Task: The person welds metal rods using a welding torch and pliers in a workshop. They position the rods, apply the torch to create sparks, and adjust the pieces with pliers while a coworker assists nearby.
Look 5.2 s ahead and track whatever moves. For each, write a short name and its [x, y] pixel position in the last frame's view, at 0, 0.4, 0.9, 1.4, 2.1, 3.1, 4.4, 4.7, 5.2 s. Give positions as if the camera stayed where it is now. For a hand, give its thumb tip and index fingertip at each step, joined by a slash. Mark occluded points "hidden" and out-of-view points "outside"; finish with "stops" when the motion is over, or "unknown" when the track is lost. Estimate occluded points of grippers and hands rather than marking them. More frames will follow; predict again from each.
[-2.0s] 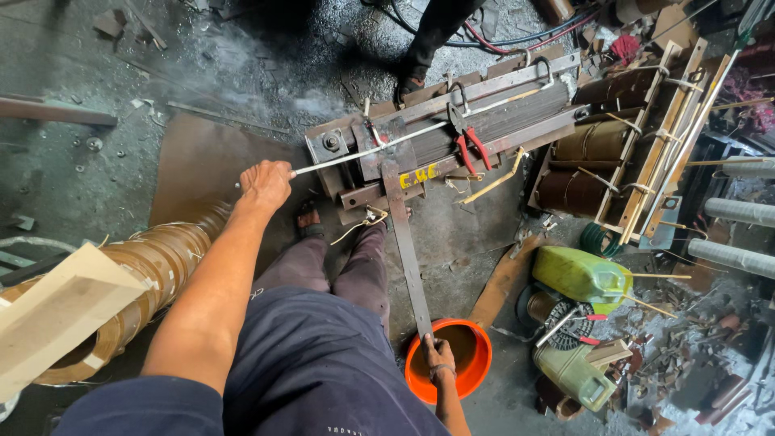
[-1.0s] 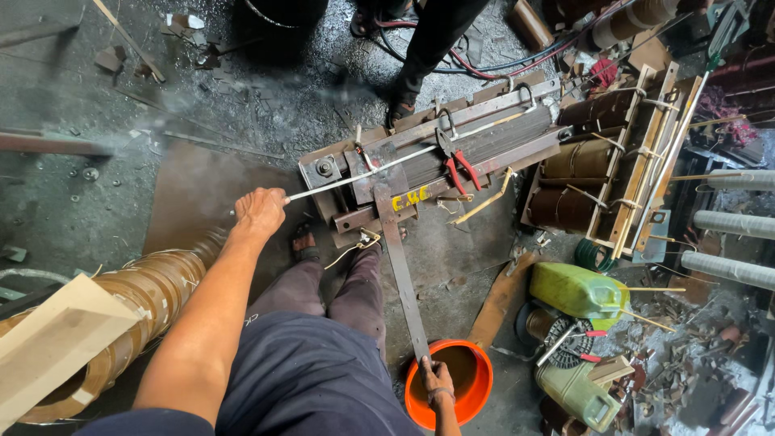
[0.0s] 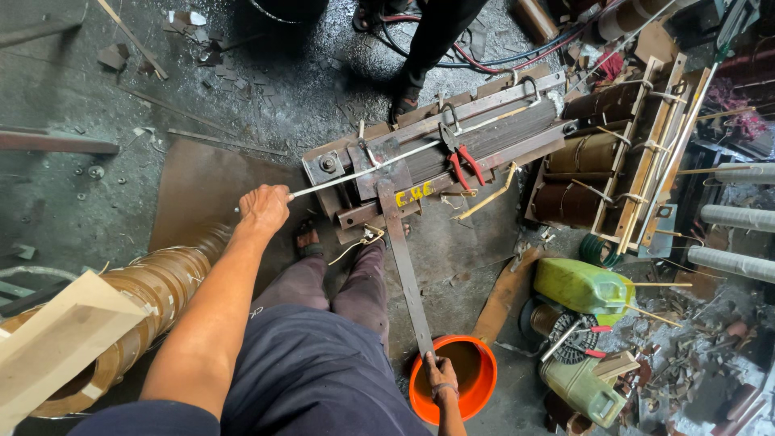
long thin metal rod: [386, 163] [386, 164] [386, 163] [386, 164] [388, 162] [389, 162] [392, 160] [402, 155] [416, 152]
left hand: [288, 194]/[286, 198] [288, 195]/[286, 197] [288, 195]/[286, 197] [289, 195]/[285, 198] [288, 195]/[285, 197] [290, 195]/[286, 198] [289, 196]/[279, 192] [287, 195]/[274, 186] [283, 196]/[269, 181]

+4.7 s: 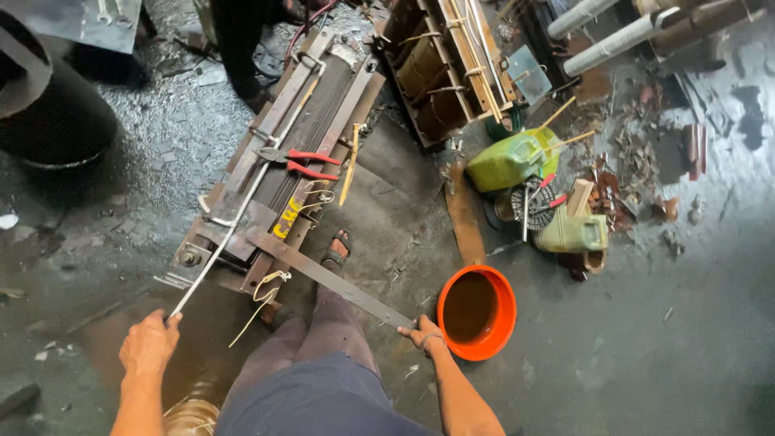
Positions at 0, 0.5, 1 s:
left hand: [180, 312]/[166, 314] [178, 316]/[157, 314] [176, 360]/[170, 357]

